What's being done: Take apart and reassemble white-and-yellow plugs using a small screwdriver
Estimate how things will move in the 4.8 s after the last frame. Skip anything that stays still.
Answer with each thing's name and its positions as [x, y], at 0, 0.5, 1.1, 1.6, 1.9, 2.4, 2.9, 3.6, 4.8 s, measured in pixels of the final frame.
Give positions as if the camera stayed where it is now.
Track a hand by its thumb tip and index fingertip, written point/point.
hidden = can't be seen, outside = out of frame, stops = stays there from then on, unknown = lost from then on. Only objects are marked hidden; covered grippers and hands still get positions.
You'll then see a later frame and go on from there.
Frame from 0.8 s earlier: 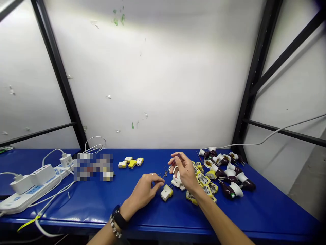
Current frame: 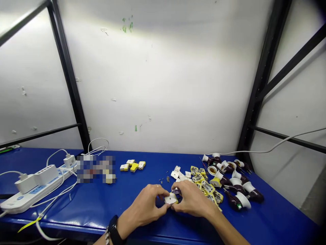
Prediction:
small dark red screwdriver: [177, 191] [211, 169] [208, 166] [184, 169] [175, 178] [171, 184] [169, 182] [171, 183] [176, 196]
white-and-yellow plug: [172, 200] [204, 174] hidden hidden hidden hidden hidden hidden hidden
white-and-yellow plug: [142, 165] [142, 165] [143, 164] [158, 188] [170, 201] [170, 203] [171, 203] [171, 202] [171, 200]
white plug cover: [170, 199] [180, 178] hidden hidden hidden hidden hidden hidden hidden
left hand: [168, 204]/[171, 199] [180, 180]/[182, 176] [145, 166]/[144, 164] [156, 191]/[157, 184] [168, 205]/[170, 196] [170, 192]/[173, 200] [171, 191]/[173, 197] [171, 190]/[173, 195] [168, 207]/[170, 199]
right hand: [175, 206]/[173, 196] [204, 175]/[209, 173] [199, 162]/[199, 167] [181, 163]/[179, 168] [170, 172]/[171, 179] [170, 178]/[168, 184] [169, 175]/[162, 174] [169, 174]/[162, 175] [176, 210]/[172, 196]

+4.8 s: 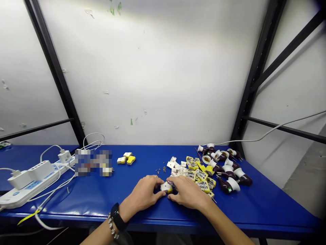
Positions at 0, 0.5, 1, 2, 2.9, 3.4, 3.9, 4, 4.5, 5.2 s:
small dark red screwdriver: [172, 184] [204, 161] [203, 160] [170, 171] [167, 176] [168, 173] [168, 176] [168, 176] [166, 174] [170, 170]
white-and-yellow plug: [167, 188] [197, 164] [193, 164] hidden hidden hidden hidden hidden hidden hidden
white-and-yellow plug: [131, 160] [131, 160] [132, 160] [156, 197] [164, 196] [168, 193] stops
white plug cover: [166, 186] [178, 171] hidden hidden hidden hidden hidden hidden hidden hidden
left hand: [164, 195]/[166, 188] [176, 175]/[177, 168] [135, 162]/[137, 155] [153, 181]/[154, 188] [161, 196]/[166, 192] [166, 186]/[170, 188] [166, 183]/[168, 189] [166, 183]/[168, 189] [168, 182]/[169, 186] [171, 181]/[168, 185]
right hand: [171, 196]/[167, 185] [196, 166]/[199, 164] [197, 156]/[194, 157] [164, 166]/[161, 171] [162, 173]/[159, 177] [163, 170]/[160, 174] [165, 171]/[162, 173] [165, 171]/[161, 172] [163, 168]/[159, 168] [163, 170]/[161, 170]

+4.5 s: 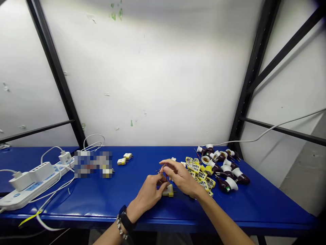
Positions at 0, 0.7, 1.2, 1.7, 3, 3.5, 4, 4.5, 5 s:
small dark red screwdriver: [166, 174] [171, 170] [178, 164] [178, 181] [205, 172] [205, 166] [179, 169] [175, 174] [174, 173]
white-and-yellow plug: [107, 173] [107, 173] [107, 173] [107, 173] [107, 173] [108, 180] [166, 194] [171, 193] [173, 194]
left hand: [168, 181]/[169, 185] [171, 181]/[168, 184] [164, 181]/[166, 183] [164, 185]/[166, 176] [131, 171]/[132, 162] [107, 183]/[114, 171] [165, 198]/[167, 189] [169, 197]/[171, 189] [170, 190]/[175, 187]
right hand: [163, 167]/[159, 168] [163, 170]/[161, 169] [174, 158]/[172, 160] [174, 186]/[172, 181] [196, 175]/[198, 169] [198, 161]/[199, 170] [173, 164]/[174, 172] [169, 170]/[171, 178] [169, 170]/[170, 178]

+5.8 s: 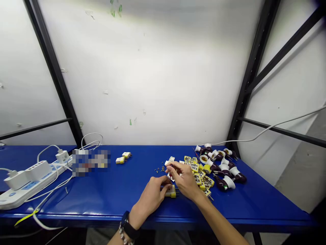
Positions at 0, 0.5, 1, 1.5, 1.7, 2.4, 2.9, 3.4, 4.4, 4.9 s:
small dark red screwdriver: [172, 171] [172, 172] [174, 172] [172, 170] [175, 171] [175, 171] [173, 171] [172, 172] [176, 165] [186, 178]
left hand: [170, 184]/[173, 190] [172, 182]/[175, 184] [172, 182]/[172, 185] [171, 183]/[168, 186] [167, 184]/[167, 182] [167, 194]/[168, 186] [169, 183]/[174, 186] [170, 184]/[172, 186] [167, 186]/[169, 182] [160, 173]/[162, 166]
right hand: [167, 166]/[165, 169] [169, 166]/[165, 167] [166, 170]/[163, 161] [166, 168]/[164, 167] [171, 166]/[167, 166] [170, 166]/[166, 168] [169, 167]/[163, 167] [167, 169]/[163, 166] [174, 160]/[170, 158] [179, 176]/[174, 175]

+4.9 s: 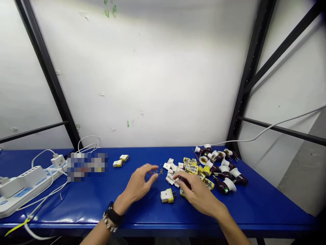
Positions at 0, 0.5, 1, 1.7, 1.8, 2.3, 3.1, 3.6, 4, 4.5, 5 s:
small dark red screwdriver: [184, 182] [176, 192] [200, 171] [198, 164] [201, 162] [171, 191] [168, 177] [166, 179] [166, 178] [165, 178] [160, 180]
white-and-yellow plug: [167, 196] [168, 197] [191, 170] hidden hidden hidden hidden hidden hidden hidden hidden
white-and-yellow plug: [118, 163] [118, 163] [118, 163] [118, 163] [118, 163] [134, 183] [160, 200] stops
white plug cover: [166, 195] [161, 183] [177, 176] hidden hidden hidden hidden hidden hidden hidden hidden
left hand: [158, 176]/[160, 169] [160, 188]/[162, 183] [174, 181]/[179, 176] [125, 165]/[129, 159] [118, 165]/[121, 160] [135, 187]/[136, 180] [161, 204]/[163, 194] [160, 204]/[164, 195] [160, 205]/[163, 196] [159, 188]/[165, 195] [162, 190]/[163, 197]
right hand: [177, 180]/[172, 179] [173, 202]/[170, 189] [193, 172]/[193, 168] [193, 162]/[189, 159] [195, 160]/[191, 155] [172, 192]/[171, 198] [162, 174]/[162, 183] [159, 175]/[159, 184] [155, 175]/[160, 184] [154, 174]/[157, 179] [156, 173]/[153, 173]

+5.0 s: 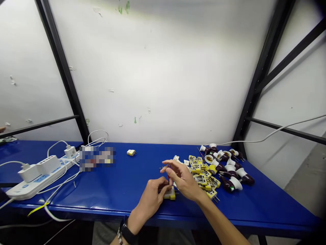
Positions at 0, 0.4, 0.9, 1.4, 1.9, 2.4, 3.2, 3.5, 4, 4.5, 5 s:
small dark red screwdriver: [170, 174] [170, 175] [168, 177] [171, 172] [181, 168] [186, 167] [192, 181] [179, 193] [210, 160] [212, 157] [207, 161]
white-and-yellow plug: [170, 194] [170, 194] [170, 195] [171, 195] [171, 192] [171, 192] [171, 192] [172, 191] [204, 157] hidden hidden
white-and-yellow plug: [131, 152] [131, 152] [131, 152] [131, 152] [131, 152] [131, 152] [131, 152] [131, 152] [131, 152] [133, 152] [144, 168]
white plug cover: hidden hidden hidden hidden hidden hidden [168, 191] [170, 189] [181, 169] hidden hidden
left hand: [169, 184]/[171, 192] [170, 184]/[171, 190] [170, 183]/[173, 189] [172, 183]/[172, 185] [169, 192]/[170, 190] [168, 187]/[169, 190] [169, 194]/[170, 183] [172, 195]/[175, 192] [179, 175]/[183, 165] [131, 157]/[137, 150] [142, 170]/[145, 164]
right hand: [166, 168]/[162, 168] [166, 166]/[160, 167] [166, 167]/[160, 173] [164, 169]/[161, 165] [174, 161]/[171, 164] [181, 161]/[178, 165] [183, 180]/[181, 182] [174, 201]/[172, 188] [201, 160]/[205, 157] [207, 153]/[204, 154] [202, 156]/[197, 156]

